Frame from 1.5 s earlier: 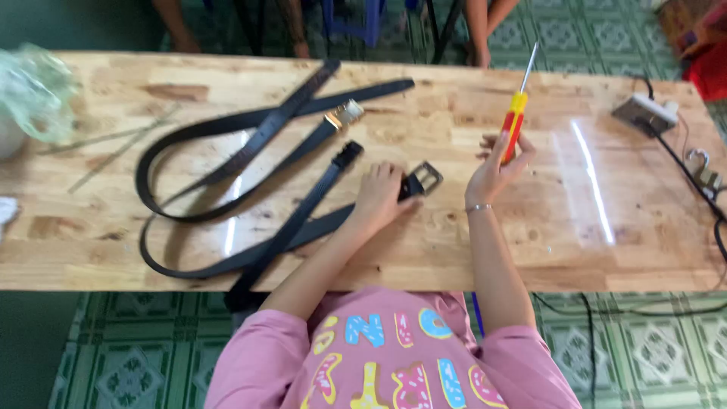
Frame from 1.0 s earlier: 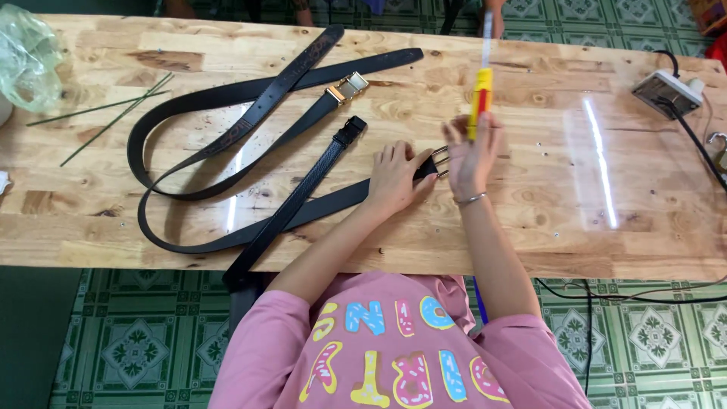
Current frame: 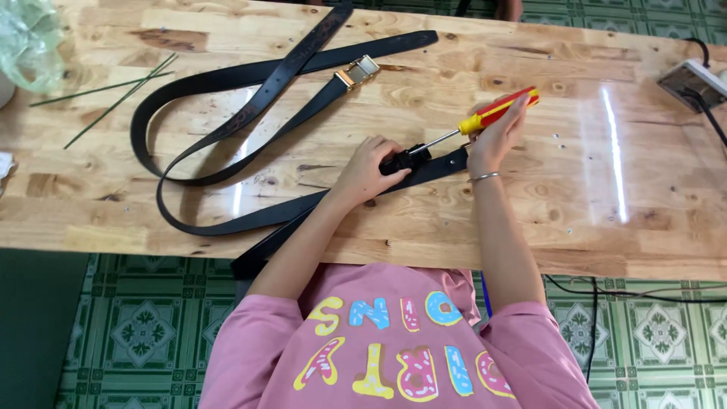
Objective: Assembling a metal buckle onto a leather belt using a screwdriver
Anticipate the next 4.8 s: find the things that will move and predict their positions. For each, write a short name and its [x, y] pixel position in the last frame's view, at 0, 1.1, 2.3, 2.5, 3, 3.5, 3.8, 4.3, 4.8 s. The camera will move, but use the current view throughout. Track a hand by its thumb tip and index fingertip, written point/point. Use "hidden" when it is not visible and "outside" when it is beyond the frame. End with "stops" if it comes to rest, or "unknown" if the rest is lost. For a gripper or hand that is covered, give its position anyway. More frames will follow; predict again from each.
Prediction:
right hand: [528, 98]/[500, 100] [524, 95]/[499, 99] [495, 93]/[487, 96] [493, 94]/[481, 102] [492, 94]/[480, 102] [492, 95]/[480, 102] [489, 95]/[480, 102] [474, 97]/[484, 101] [484, 98]/[488, 97]

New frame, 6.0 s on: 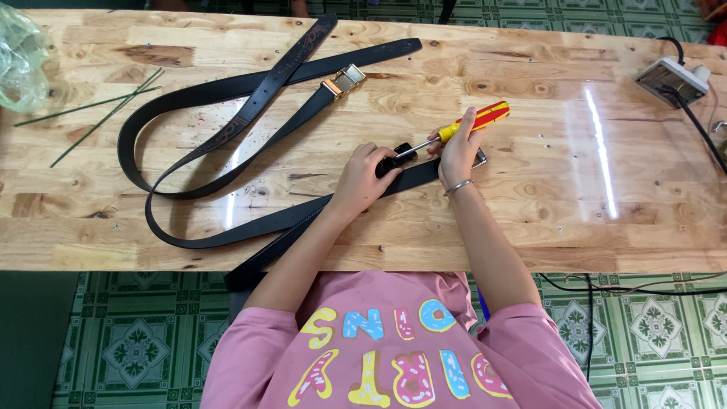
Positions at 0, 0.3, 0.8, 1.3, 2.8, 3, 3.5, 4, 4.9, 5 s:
red and yellow screwdriver: [458, 128] [458, 128] [480, 124] [478, 124] [459, 128] [451, 137] [437, 159] [439, 166] [442, 157] [446, 156]
left hand: [398, 170]/[394, 157] [398, 171]/[393, 156] [399, 170]/[395, 158] [397, 171]/[391, 161] [399, 175]/[386, 151] [399, 172]/[389, 153] [398, 175]/[380, 168] stops
right hand: [473, 111]/[470, 114] [471, 109]/[469, 113] [501, 108]/[494, 113] [498, 106]/[487, 113] [458, 117]/[471, 108] [443, 128]/[457, 122] [413, 151]/[432, 145] [422, 158]/[439, 152] [416, 152]/[435, 147] [427, 148]/[442, 144]

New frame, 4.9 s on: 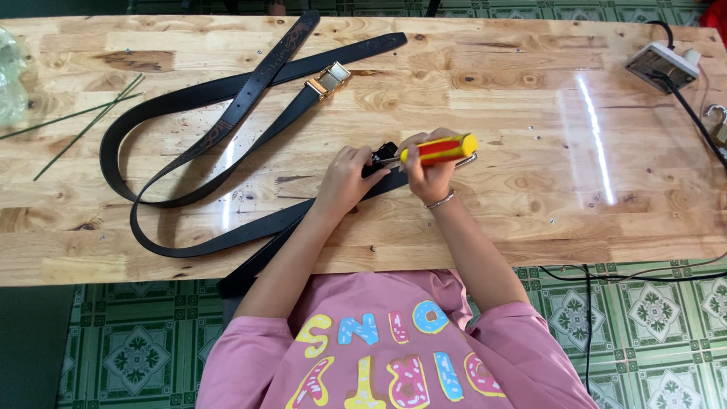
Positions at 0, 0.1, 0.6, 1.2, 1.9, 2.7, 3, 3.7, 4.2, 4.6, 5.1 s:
red and yellow screwdriver: [429, 152] [433, 151] [421, 161] [425, 156] [422, 163] [444, 142] [436, 143] [429, 148] [433, 153] [426, 153] [450, 136]
black belt buckle: [383, 155] [382, 156] [382, 154] [383, 153] [382, 155] [380, 157] [379, 157] [381, 158] [381, 157] [379, 156] [402, 130]
left hand: [386, 171]/[368, 166] [387, 171]/[367, 165] [387, 171]/[370, 161] [388, 171]/[369, 166] [388, 172]/[372, 157] [385, 176]/[363, 152] [373, 177]/[356, 165] [374, 178]/[361, 162] stops
right hand: [403, 149]/[422, 143] [414, 144]/[428, 139] [399, 155]/[418, 150] [403, 149]/[420, 145] [398, 156]/[416, 150] [434, 134]/[444, 130] [423, 137]/[433, 132] [412, 139]/[426, 136] [415, 144]/[428, 140] [406, 144]/[422, 140] [433, 125]/[448, 124]

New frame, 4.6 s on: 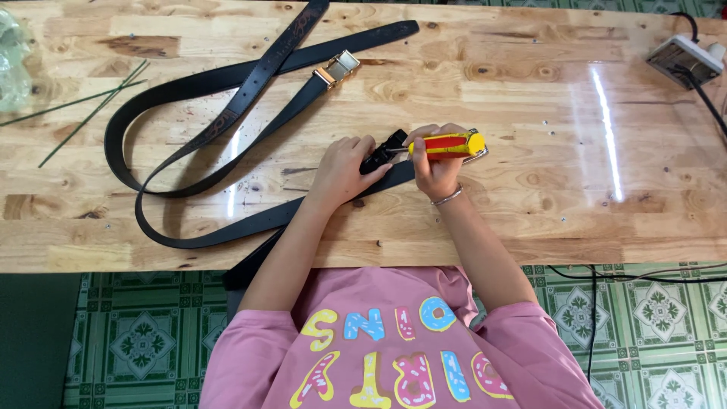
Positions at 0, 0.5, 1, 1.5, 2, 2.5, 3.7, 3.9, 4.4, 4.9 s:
red and yellow screwdriver: [438, 145] [464, 128] [479, 123] [503, 93] [504, 95] [502, 92] [407, 150] [403, 151] [398, 148] [392, 174]
black stitched belt strap: [266, 247] [267, 246] [263, 249] [261, 253] [324, 209] stops
black belt buckle: [389, 148] [414, 121] stops
black belt with gold buckle: [257, 140] [257, 140] [257, 140] [257, 140] [257, 140] [261, 142] [249, 160] [248, 160] stops
left hand: [388, 167]/[371, 154] [388, 171]/[372, 153] [389, 162]/[381, 158] [389, 166]/[378, 163] [357, 115]/[347, 92] [345, 103]/[342, 89] [345, 109]/[337, 85] [347, 111]/[337, 86] [337, 102]/[328, 73] [351, 109]/[340, 80]
right hand: [418, 136]/[435, 132] [447, 116]/[462, 115] [469, 109]/[483, 108] [528, 82]/[516, 91] [529, 82]/[510, 92] [524, 79]/[503, 82] [400, 155]/[397, 139] [396, 155]/[395, 135] [388, 154]/[390, 130] [372, 164]/[363, 153]

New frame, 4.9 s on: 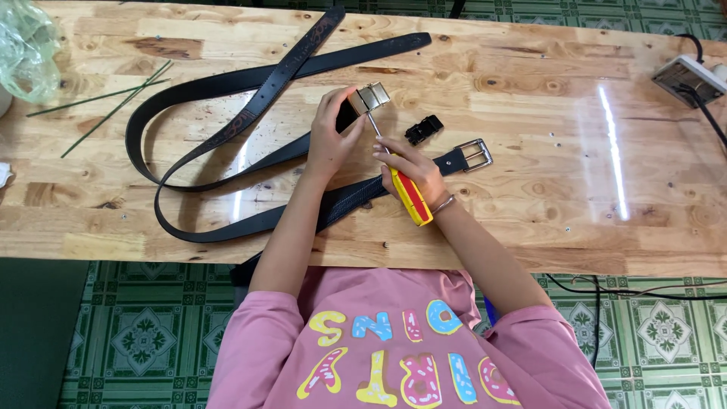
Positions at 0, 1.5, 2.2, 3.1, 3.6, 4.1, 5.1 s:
red and yellow screwdriver: [400, 177] [392, 183] [393, 183] [421, 154] [423, 153] [470, 125] [494, 115]
left hand: [363, 114]/[354, 87] [367, 119]/[357, 91] [367, 116]/[356, 90] [375, 139]/[354, 107] [368, 141]/[359, 118] [379, 143]/[365, 119] [368, 152]/[359, 127]
right hand: [381, 167]/[373, 156] [377, 170]/[368, 163] [376, 169]/[367, 166] [409, 139]/[403, 138] [410, 137]/[404, 136] [465, 109]/[464, 99] [488, 125]/[498, 97]

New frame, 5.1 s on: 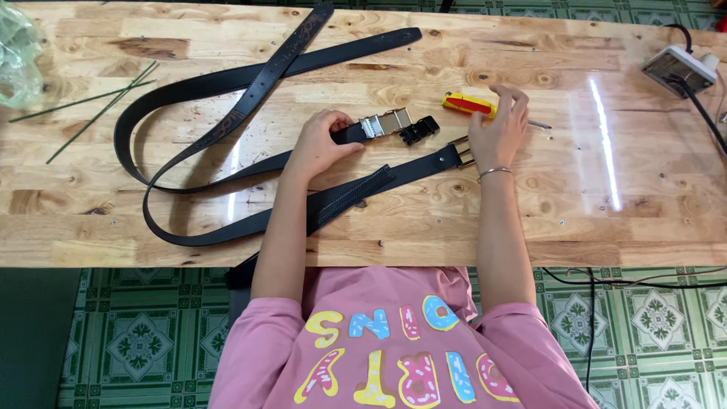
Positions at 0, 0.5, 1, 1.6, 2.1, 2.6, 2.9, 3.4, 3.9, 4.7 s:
left hand: [361, 150]/[351, 125] [365, 149]/[358, 126] [364, 150]/[357, 128] [363, 149]/[358, 130] [362, 149]/[358, 131] [380, 143]/[366, 114] [388, 138]/[376, 120] [388, 133]/[376, 113] [388, 135]/[379, 116] [386, 141]/[387, 115]
right hand: [481, 120]/[490, 92] [371, 138]/[376, 130] [383, 130]/[385, 128] [391, 128]/[387, 116] [388, 145]/[374, 118] [389, 145]/[391, 125] [394, 146]/[394, 118] [395, 143]/[391, 114] [394, 141]/[395, 123] [396, 144]/[392, 111]

